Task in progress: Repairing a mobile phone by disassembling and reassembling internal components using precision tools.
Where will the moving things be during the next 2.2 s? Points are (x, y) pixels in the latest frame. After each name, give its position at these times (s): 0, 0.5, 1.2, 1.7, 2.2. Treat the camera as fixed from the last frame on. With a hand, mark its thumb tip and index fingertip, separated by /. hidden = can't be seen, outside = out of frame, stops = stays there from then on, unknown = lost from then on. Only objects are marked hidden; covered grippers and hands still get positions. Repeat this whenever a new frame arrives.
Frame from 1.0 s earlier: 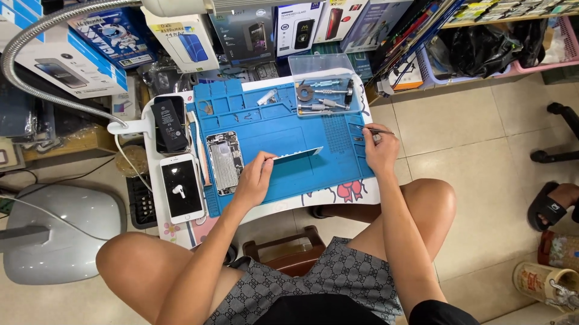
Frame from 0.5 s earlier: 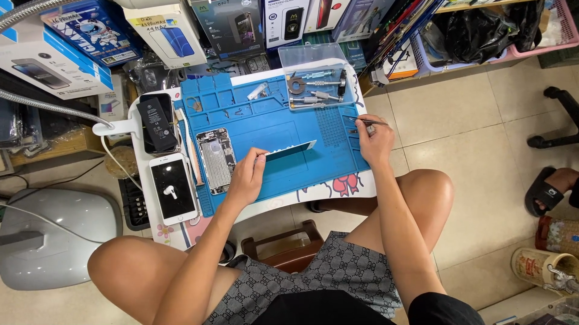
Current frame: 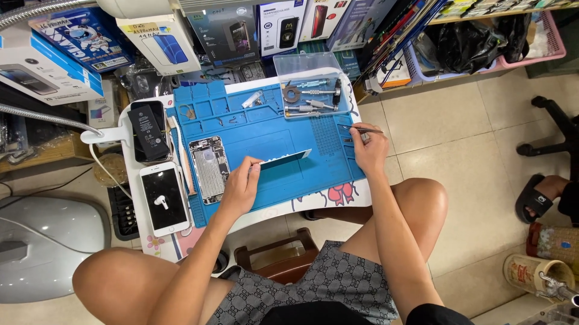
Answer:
phone screen assembly: (285, 159) (284, 159) (285, 160) (285, 160) (269, 162)
metal tweezers: (362, 129) (362, 128) (363, 130) (368, 131) (300, 147)
right hand: (353, 129)/(353, 127) (353, 128)/(352, 126) (354, 130)/(352, 129) (353, 131)/(351, 129) (279, 153)/(276, 154)

